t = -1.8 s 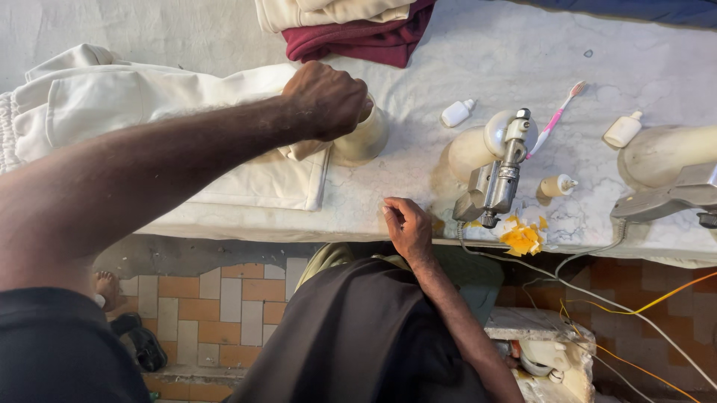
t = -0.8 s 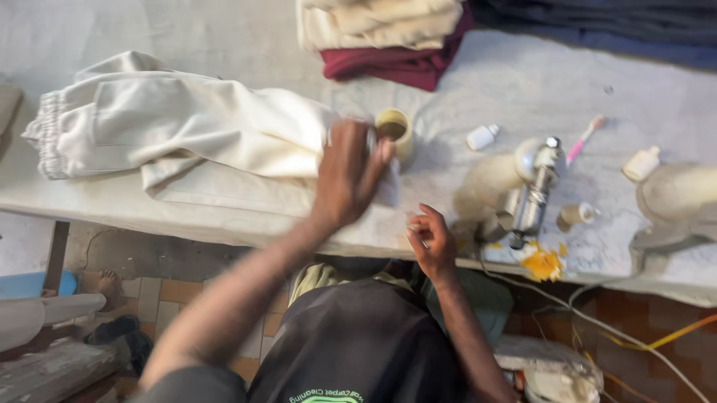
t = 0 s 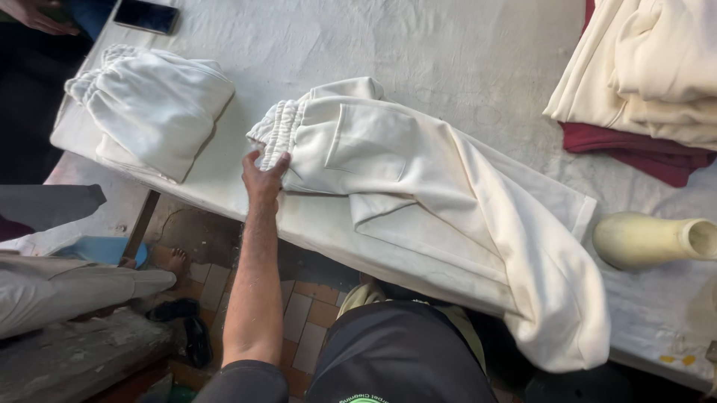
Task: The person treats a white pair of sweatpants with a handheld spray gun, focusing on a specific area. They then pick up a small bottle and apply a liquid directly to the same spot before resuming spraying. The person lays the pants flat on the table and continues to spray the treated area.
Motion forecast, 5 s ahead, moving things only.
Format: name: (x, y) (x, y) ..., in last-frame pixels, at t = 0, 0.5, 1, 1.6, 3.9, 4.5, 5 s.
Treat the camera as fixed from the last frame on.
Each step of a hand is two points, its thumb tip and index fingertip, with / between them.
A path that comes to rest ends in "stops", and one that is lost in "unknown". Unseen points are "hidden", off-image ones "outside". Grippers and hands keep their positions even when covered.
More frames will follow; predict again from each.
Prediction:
white sweatpants: (437, 185) (435, 189) (430, 216) (435, 322) outside (612, 319) (453, 145)
small yellow sticker scrap: hidden hidden hidden (410, 302) outside (412, 355) (374, 159)
left hand: (288, 151)/(252, 149) (327, 257)/(315, 222) (272, 204)/(310, 188) (288, 381)/(298, 357) outside (387, 335)/(405, 313) (371, 193)/(363, 180)
right hand: (640, 343)/(635, 343) (356, 191)/(327, 146) (395, 293)/(398, 283) outside unknown

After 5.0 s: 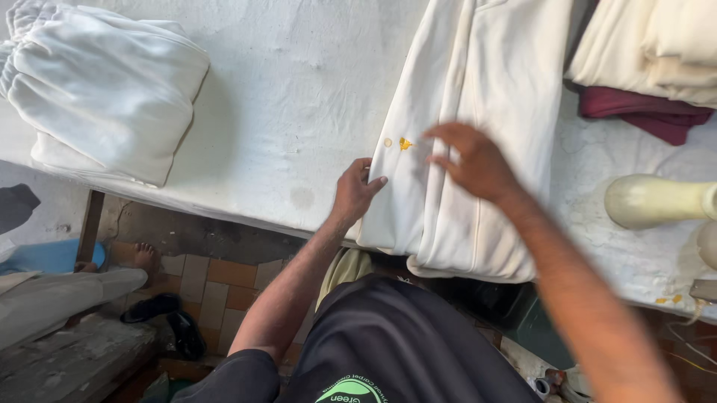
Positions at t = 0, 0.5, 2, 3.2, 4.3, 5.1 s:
white sweatpants: (476, 118) (477, 133) (477, 133) (561, 228) (501, 162) (554, 262)
small yellow sticker scrap: (404, 143) (396, 146) (698, 342) hidden hidden hidden
left hand: (386, 174)/(374, 159) (371, 191)/(356, 175) (376, 265)/(364, 250) (410, 296)/(381, 295) (510, 331)/(522, 329) (446, 276)/(461, 245)
right hand: (426, 152)/(423, 123) (396, 147)/(402, 139) (696, 345)/(716, 348) (504, 335)/(501, 308) (519, 273)/(503, 252) outside

